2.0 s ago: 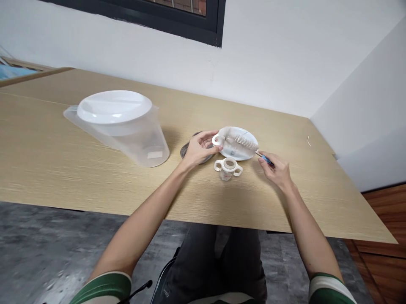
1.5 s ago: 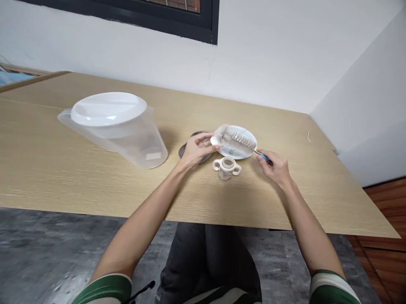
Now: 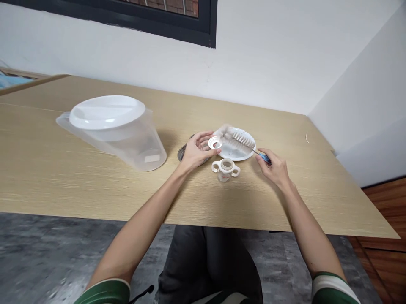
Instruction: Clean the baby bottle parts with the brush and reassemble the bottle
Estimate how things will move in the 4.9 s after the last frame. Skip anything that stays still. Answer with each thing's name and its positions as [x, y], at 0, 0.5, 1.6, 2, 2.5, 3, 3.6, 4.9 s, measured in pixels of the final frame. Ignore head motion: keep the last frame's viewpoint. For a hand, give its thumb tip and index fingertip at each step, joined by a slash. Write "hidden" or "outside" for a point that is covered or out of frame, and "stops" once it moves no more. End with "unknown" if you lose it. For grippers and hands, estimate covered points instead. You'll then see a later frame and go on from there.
bottle brush with blue handle: [244, 142] [249, 139] [250, 137] [250, 138] [249, 138] [246, 142] [242, 146] [245, 142]
left hand: [221, 152]/[213, 135] [221, 154]/[213, 136] [210, 136]/[213, 144] [208, 134]/[213, 142] [219, 148]/[212, 135] [221, 150]/[213, 135] stops

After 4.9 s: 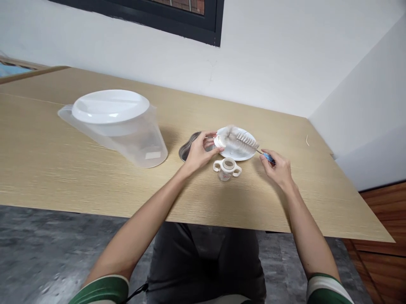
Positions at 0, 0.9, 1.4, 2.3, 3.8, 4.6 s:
bottle brush with blue handle: [247, 143] [246, 142] [254, 136] [260, 135] [263, 129] [252, 139]
white bottle collar ring: [219, 142] [219, 141] [195, 133] [198, 141] hidden hidden
clear silicone bottle nipple: hidden hidden hidden hidden [225, 136] [211, 141]
left hand: [225, 150]/[217, 135] [223, 149]/[215, 132] [199, 136]/[197, 129] [199, 139]/[201, 137] [231, 139]/[225, 130] [216, 143]/[212, 135]
right hand: [262, 157]/[261, 152] [260, 158]/[263, 156] [265, 154]/[269, 154] [269, 151]/[272, 151] [272, 147]/[272, 148] [263, 154]/[265, 153]

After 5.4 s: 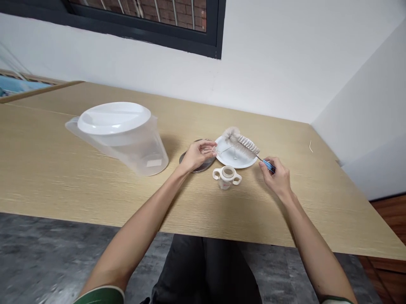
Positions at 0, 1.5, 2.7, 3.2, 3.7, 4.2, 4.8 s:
bottle brush with blue handle: [248, 148] [253, 145] [258, 142] [249, 146] [246, 149] stops
left hand: [220, 155]/[216, 146] [221, 150]/[215, 144] [222, 150]/[217, 142] [217, 141]/[219, 146] [221, 149]/[213, 141] [223, 155]/[218, 142] [223, 154]/[217, 141]

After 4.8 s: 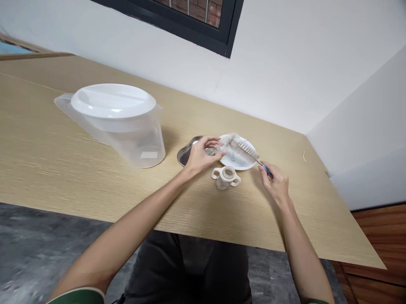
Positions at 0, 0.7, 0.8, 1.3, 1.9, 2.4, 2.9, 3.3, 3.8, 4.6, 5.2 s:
bottle brush with blue handle: [248, 152] [251, 150] [246, 151] [248, 152] [253, 150] [254, 148] [253, 148] [253, 150] [254, 150] [264, 144] [247, 153]
left hand: [225, 154]/[220, 140] [227, 154]/[221, 140] [227, 155]/[220, 141] [227, 153]/[219, 142] [226, 153]/[218, 141] [226, 154]/[219, 140] [226, 154]/[221, 141] [226, 153]/[220, 140] [226, 148]/[224, 138] [223, 143]/[226, 146] [228, 152]/[225, 148]
right hand: [261, 169]/[260, 164] [262, 169]/[260, 163] [260, 169]/[258, 164] [261, 168]/[260, 164] [265, 167]/[264, 164] [263, 167]/[262, 164] [262, 167]/[261, 164] [262, 168]/[261, 164] [264, 168]/[263, 165] [270, 165]/[269, 163] [263, 169]/[262, 165]

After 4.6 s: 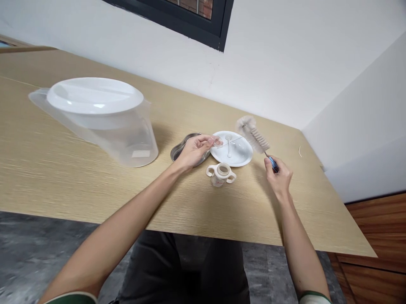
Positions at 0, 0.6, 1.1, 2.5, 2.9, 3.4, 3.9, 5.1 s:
bottle brush with blue handle: [259, 140] [242, 150] [243, 147] [244, 146] [241, 146] [243, 145] [243, 146] [239, 150]
left hand: [217, 140]/[220, 143] [222, 149]/[219, 145] [221, 147]/[222, 143] [220, 144]/[217, 139] [220, 145]/[216, 138] stops
right hand: [265, 161]/[265, 158] [258, 165]/[258, 161] [257, 166]/[256, 162] [256, 163]/[256, 160] [254, 165]/[254, 160] [256, 164]/[255, 160] [255, 164]/[254, 160] [253, 166]/[251, 163]

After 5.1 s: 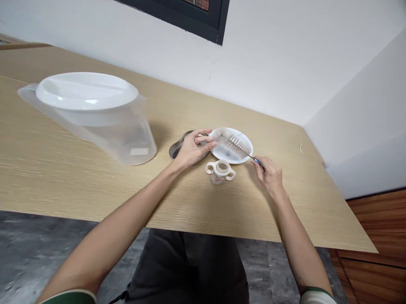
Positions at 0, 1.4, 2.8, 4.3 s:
bottle brush with blue handle: [239, 147] [251, 140] [236, 146] [236, 146]
right hand: [253, 163]/[251, 160] [265, 158]/[261, 158] [251, 163]/[248, 156] [252, 162]/[248, 155]

